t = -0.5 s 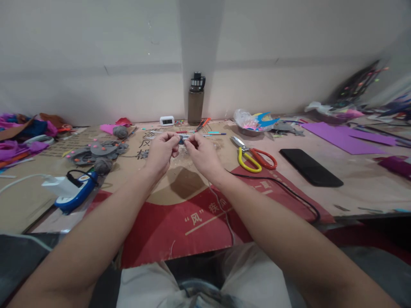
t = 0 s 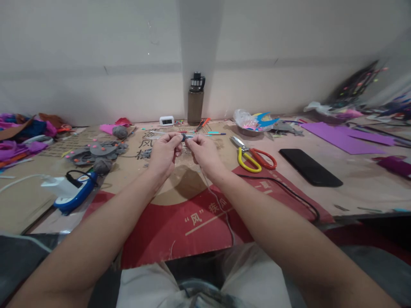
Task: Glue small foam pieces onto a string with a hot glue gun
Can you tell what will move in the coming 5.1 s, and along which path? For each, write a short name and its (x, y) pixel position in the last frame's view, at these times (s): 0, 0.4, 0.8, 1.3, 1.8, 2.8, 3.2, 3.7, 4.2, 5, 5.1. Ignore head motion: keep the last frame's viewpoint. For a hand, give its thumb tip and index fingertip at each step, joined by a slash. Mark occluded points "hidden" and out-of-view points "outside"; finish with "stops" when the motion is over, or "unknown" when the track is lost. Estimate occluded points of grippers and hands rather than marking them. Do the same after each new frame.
gray string with small foam pieces: (211, 190) (211, 189) (212, 188) (211, 189) (190, 180) (188, 178) (188, 179) (188, 179) (188, 179) (193, 182) (195, 183)
blue hot glue gun: hidden hidden hidden hidden (196, 149) (186, 130) (186, 130) (186, 131) (185, 131) hidden hidden
left hand: (183, 136)/(182, 137) (183, 138)/(180, 139) (180, 140)/(182, 138) (179, 136)/(178, 138) (163, 130)/(161, 130) (157, 129)/(154, 131) (159, 129)/(156, 132) (159, 129)/(156, 131) (160, 130)/(157, 132) (173, 134)/(174, 133) (176, 135)/(177, 136)
right hand: (187, 138)/(189, 144) (187, 139)/(190, 146) (190, 140)/(193, 145) (187, 140)/(186, 146) (200, 145)/(204, 149) (187, 145)/(185, 137) (187, 146)/(185, 136) (188, 147)/(182, 136) (188, 147)/(182, 137) (184, 139)/(189, 136) (179, 140)/(185, 137)

